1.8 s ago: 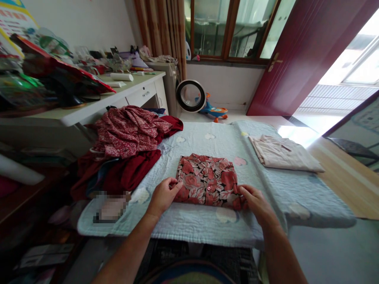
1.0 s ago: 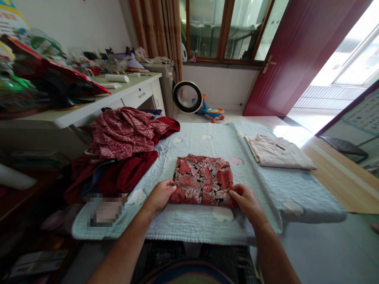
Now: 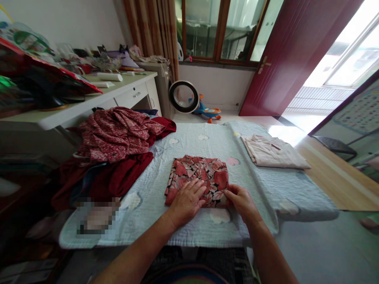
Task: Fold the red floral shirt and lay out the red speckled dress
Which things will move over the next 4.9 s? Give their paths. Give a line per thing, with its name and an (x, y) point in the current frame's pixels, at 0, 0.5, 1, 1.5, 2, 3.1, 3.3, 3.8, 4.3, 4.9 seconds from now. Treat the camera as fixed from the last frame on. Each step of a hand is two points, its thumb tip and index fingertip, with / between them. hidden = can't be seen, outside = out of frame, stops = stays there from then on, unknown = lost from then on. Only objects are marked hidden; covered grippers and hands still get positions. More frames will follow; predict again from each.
left hand: (203, 201)/(207, 189) (204, 205)/(206, 188) (203, 204)/(206, 187) (198, 168)/(200, 167) (201, 166)/(202, 167) (193, 170)/(196, 171) (198, 175)/(198, 177) (197, 178)/(191, 166) (193, 175)/(191, 164) (204, 183)/(207, 172)
right hand: (222, 191)/(222, 193) (225, 181)/(225, 174) (215, 179)/(213, 175) (208, 166)/(204, 168) (209, 165)/(203, 165) (204, 174)/(200, 173) (203, 174)/(200, 173) (198, 177)/(201, 165) (201, 173)/(202, 164) (211, 169)/(208, 166)

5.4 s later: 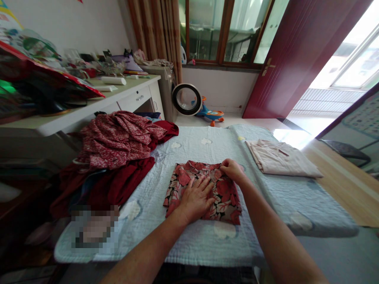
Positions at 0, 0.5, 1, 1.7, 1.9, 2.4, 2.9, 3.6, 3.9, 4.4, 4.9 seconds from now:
left hand: (216, 199)/(215, 184) (215, 199)/(214, 184) (216, 199)/(215, 184) (192, 186)/(192, 174) (183, 182)/(181, 171) (176, 184)/(174, 190) (174, 195)/(172, 187) (174, 198)/(170, 192) (175, 202)/(171, 195) (172, 203)/(174, 205) (174, 201)/(177, 207)
right hand: (222, 167)/(222, 168) (214, 163)/(212, 159) (207, 164)/(204, 164) (201, 179)/(199, 173) (200, 179)/(199, 172) (200, 178)/(200, 172) (201, 179)/(200, 172) (183, 171)/(181, 168) (184, 167)/(182, 166) (183, 165)/(181, 165) (182, 167)/(181, 161)

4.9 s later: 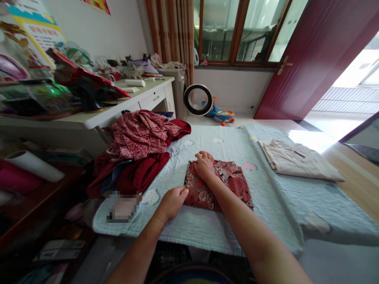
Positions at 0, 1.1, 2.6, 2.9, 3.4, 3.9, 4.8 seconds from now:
left hand: (189, 192)/(191, 197) (185, 199)/(197, 189) (237, 166)/(236, 166) (235, 167)/(237, 162) (233, 165)/(235, 164) (235, 166)/(234, 165) (213, 179)/(210, 167)
right hand: (196, 162)/(194, 156) (248, 174)/(247, 174) (249, 204)/(244, 205) (245, 202)/(245, 204) (246, 202)/(246, 202) (245, 203)/(245, 194) (217, 178)/(222, 168)

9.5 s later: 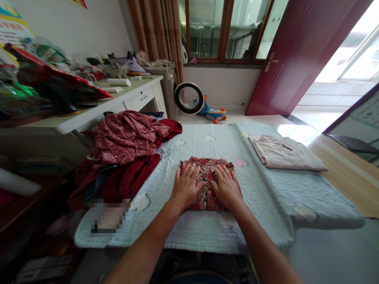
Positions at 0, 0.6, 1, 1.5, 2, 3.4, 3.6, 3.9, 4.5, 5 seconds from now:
red floral shirt: (207, 183) (207, 183) (206, 185) (207, 184) (205, 184) (226, 175) (251, 166) (285, 147) (293, 146) (291, 149)
left hand: (203, 183)/(200, 168) (195, 179)/(192, 165) (180, 174)/(174, 174) (185, 178)/(181, 176) (185, 177)/(179, 163) (212, 169)/(209, 153) unknown
right hand: (212, 181)/(213, 170) (212, 183)/(211, 174) (232, 178)/(238, 179) (229, 180)/(232, 183) (227, 180)/(229, 180) (248, 168)/(243, 156) (273, 157)/(267, 148) (304, 142)/(300, 133) (310, 141)/(308, 132) (304, 145)/(306, 137)

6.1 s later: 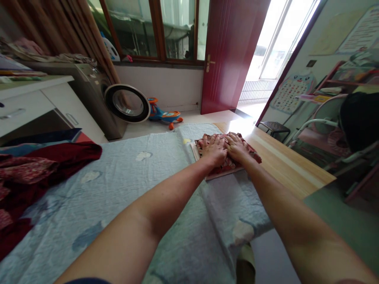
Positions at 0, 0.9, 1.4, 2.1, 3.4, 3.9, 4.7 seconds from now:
red speckled dress: (16, 180) (16, 180) (16, 180) (16, 180) outside outside outside
left hand: (226, 150)/(226, 140) (225, 158)/(221, 146) (164, 191)/(165, 171) (136, 203)/(136, 188) outside (11, 242)/(45, 211) (117, 258)/(123, 257)
right hand: (226, 144)/(224, 137) (223, 149)/(223, 143) (223, 145)/(231, 139) (186, 160)/(192, 147) (144, 191)/(149, 182) (144, 192)/(148, 182) (112, 229)/(113, 231)

